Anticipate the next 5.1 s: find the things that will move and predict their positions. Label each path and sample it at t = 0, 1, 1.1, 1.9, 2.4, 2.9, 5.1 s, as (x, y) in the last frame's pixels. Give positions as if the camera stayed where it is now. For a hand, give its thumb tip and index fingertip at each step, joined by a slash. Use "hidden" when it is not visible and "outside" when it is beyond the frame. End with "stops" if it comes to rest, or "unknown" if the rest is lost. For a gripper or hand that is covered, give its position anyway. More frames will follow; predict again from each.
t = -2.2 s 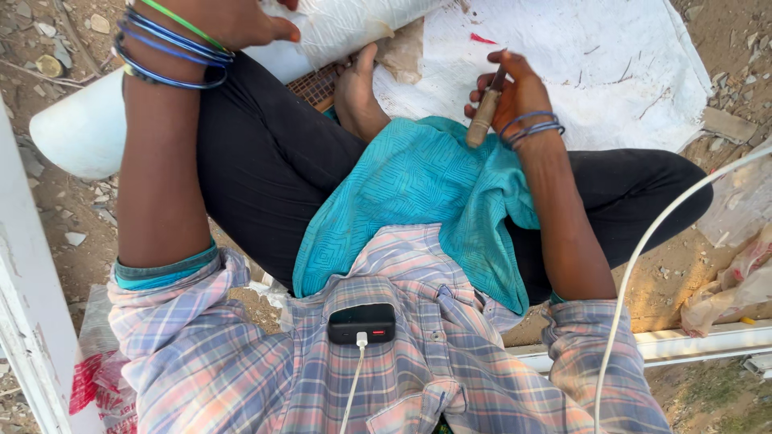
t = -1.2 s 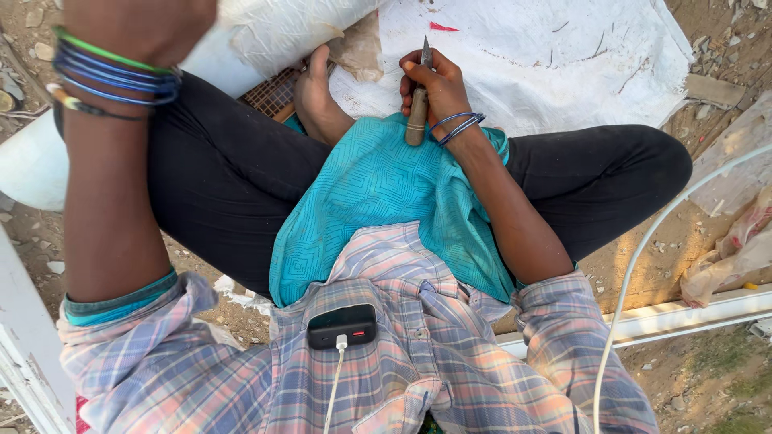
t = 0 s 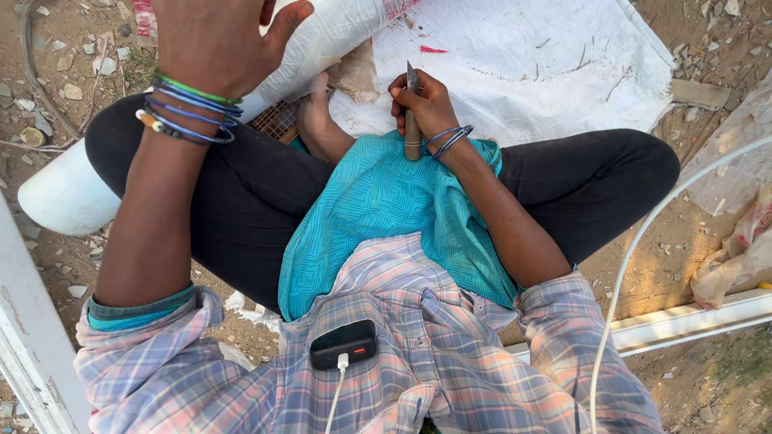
small knife with wooden handle: (411, 112) (411, 115) (410, 113) (454, 77) outside outside hidden
long white pipe with red band: (350, 18) (350, 18) (350, 18) (350, 18) (350, 18) outside hidden
clear plastic wrap with red print: (344, 24) outside outside outside outside outside (401, 8)
left hand: (309, 31)/(271, 26) (378, 34)/(333, 27) outside outside outside outside (428, 35)/(408, 37)
right hand: (393, 91)/(393, 91) (392, 91)/(392, 92) (391, 93)/(391, 94) (466, 59)/(465, 42) outside outside unknown

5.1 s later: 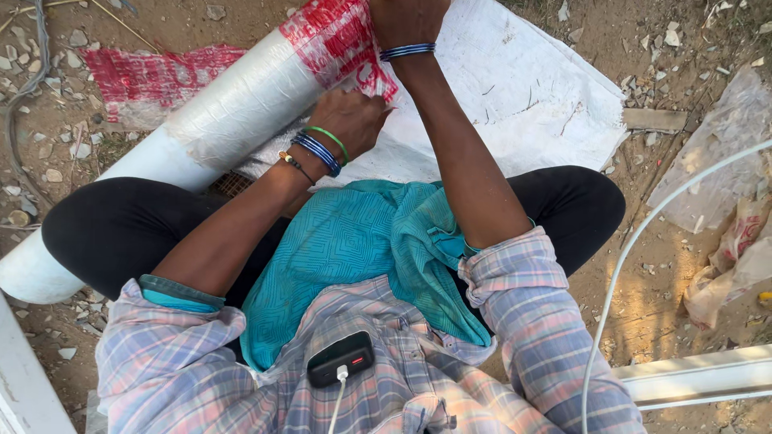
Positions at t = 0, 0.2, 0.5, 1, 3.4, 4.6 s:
long white pipe with red band: hidden (340, 43) (342, 47) (351, 39) (322, 45) (322, 45)
clear plastic wrap with red print: (368, 82) (370, 96) (366, 101) (354, 118) stops
left hand: (388, 112)/(371, 115) (385, 128)/(375, 124) (386, 136)/(382, 132) (344, 60)/(320, 31) outside/(86, 19) (202, 155)/(190, 96)

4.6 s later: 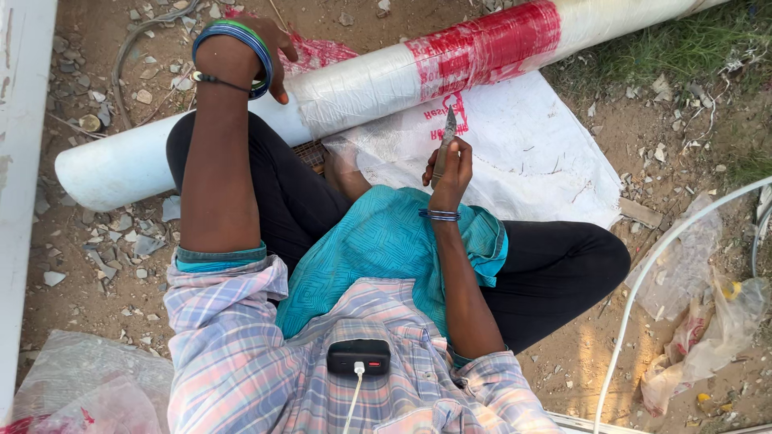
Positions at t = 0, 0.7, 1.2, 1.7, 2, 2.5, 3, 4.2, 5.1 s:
small knife with wooden handle: (445, 145) (449, 140) (458, 141) (388, 72) (385, 69) (474, 26) (386, 60) (430, 54) (407, 74)
clear plastic wrap with red print: (416, 130) (416, 130) (416, 130) (416, 130) (416, 130) (416, 130) (416, 130) (412, 126) (430, 121)
left hand: (282, 106)/(294, 55) (317, 104)/(321, 71) (313, 112)/(316, 84) (323, 61)/(321, 54) (323, 60)/(318, 57) (323, 59)/(318, 54) (325, 62)/(318, 53) (343, 65)/(340, 61) (342, 62)/(337, 56)
right hand: (455, 144)/(446, 142) (449, 141)/(443, 143) (449, 131)/(448, 131) (382, 78)/(359, 70) (362, 77)/(342, 82) (441, 40)/(431, 47) (362, 78)/(347, 90) (409, 61)/(392, 72) (384, 78)/(373, 75)

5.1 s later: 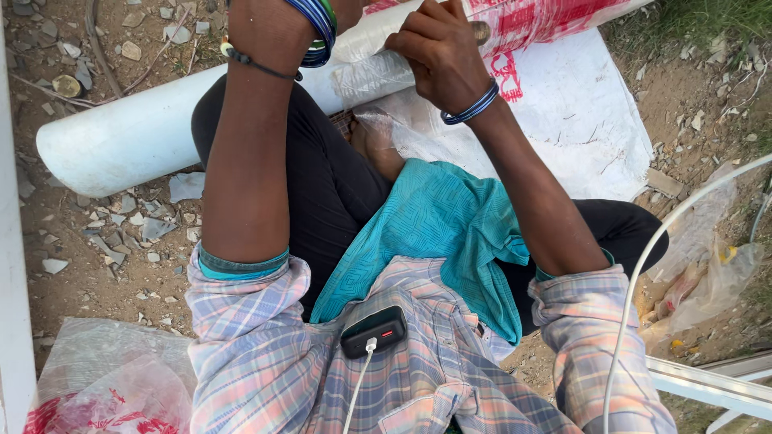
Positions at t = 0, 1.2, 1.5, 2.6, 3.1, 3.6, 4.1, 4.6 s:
small knife with wooden handle: (434, 42) (435, 45) (430, 46) (429, 150) (425, 160) (431, 166) (430, 174) (443, 180)
long white pipe with red band: (489, 24) (489, 24) (489, 24) (484, 37) (483, 40) (483, 38) (484, 35) (487, 67)
clear plastic wrap with red print: (452, 96) (451, 95) (466, 93) (452, 101) (453, 97) (453, 97) (454, 96) (457, 112)
left hand: (355, 19)/(348, 10) outside (407, 2)/outside (394, 67)/(394, 27) (374, 41)/(394, 17) unknown
right hand: (406, 46)/(393, 43) (396, 59)/(389, 54) (391, 67)/(384, 62) (432, 126)/(425, 119) (427, 141)/(424, 131) (434, 145)/(430, 136) (436, 151)/(425, 153) (449, 155)/(437, 155)

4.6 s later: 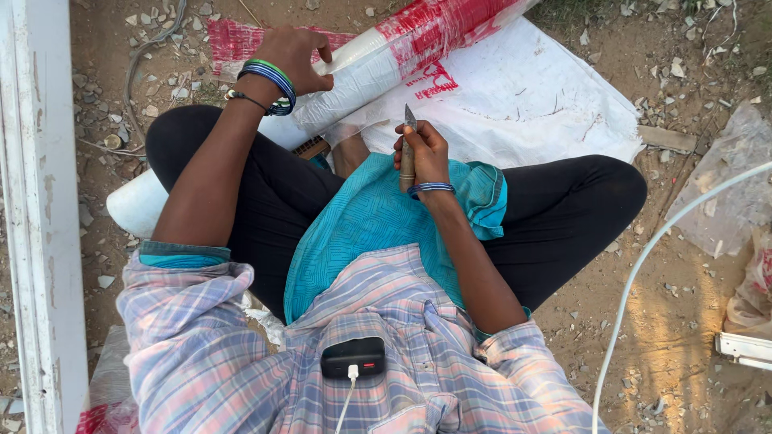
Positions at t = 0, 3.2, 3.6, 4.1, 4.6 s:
small knife with wooden handle: (408, 148) (320, 126) (572, 53) (529, 82) (523, 72)
long white pipe with red band: (413, 39) (338, 61) (431, 4) stops
clear plastic wrap with red print: (413, 90) (386, 78) (432, 54) stops
left hand: (330, 80)/(322, 58) (268, 89)/(251, 64) (120, 114)/(85, 80) (430, 162)/(445, 138) (498, 87)/(536, 50)
right hand: (405, 124)/(396, 128) (340, 74)/(342, 44) (590, 43)/(590, 20) (547, 71)/(534, 62) (519, 69)/(559, 53)

